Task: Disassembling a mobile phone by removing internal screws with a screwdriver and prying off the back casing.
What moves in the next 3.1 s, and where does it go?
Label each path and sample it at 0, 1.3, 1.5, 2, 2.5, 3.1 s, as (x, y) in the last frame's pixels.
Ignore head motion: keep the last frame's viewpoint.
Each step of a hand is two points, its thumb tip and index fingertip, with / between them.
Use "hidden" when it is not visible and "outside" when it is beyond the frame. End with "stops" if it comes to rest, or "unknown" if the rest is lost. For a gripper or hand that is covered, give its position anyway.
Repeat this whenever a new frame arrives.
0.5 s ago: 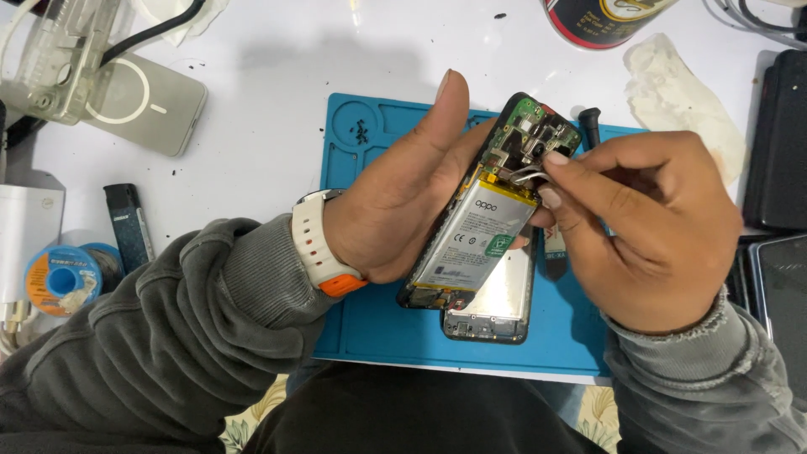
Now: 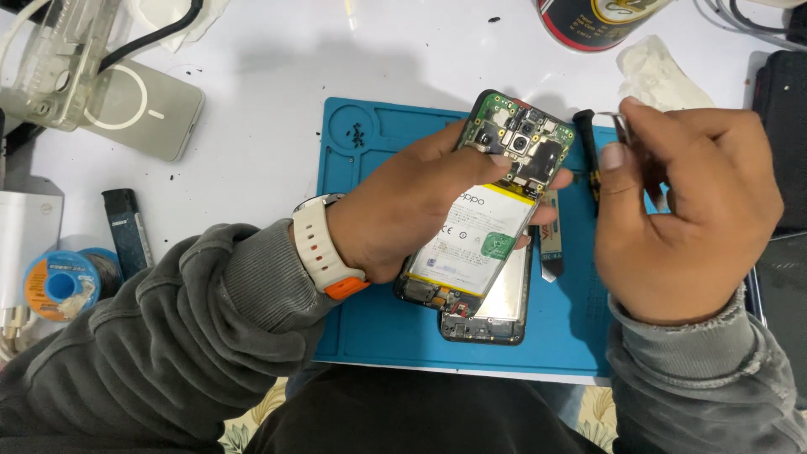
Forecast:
opened Oppo phone with exposed battery: (484, 204) (491, 188) (493, 188) (496, 187) (494, 196) (492, 196)
curved metal tweezers: (622, 129) (589, 144) (589, 141) (582, 145) (580, 156) (588, 169)
left hand: (513, 159)/(554, 154) (510, 154)/(549, 134) (515, 152)/(550, 135) (516, 155)/(536, 112) (510, 153)/(534, 148) (512, 156)/(559, 154)
right hand: (617, 142)/(637, 105) (606, 156)/(609, 143) (605, 154)/(604, 142) (594, 158)/(592, 146) (596, 164)/(592, 152) (619, 168)/(605, 146)

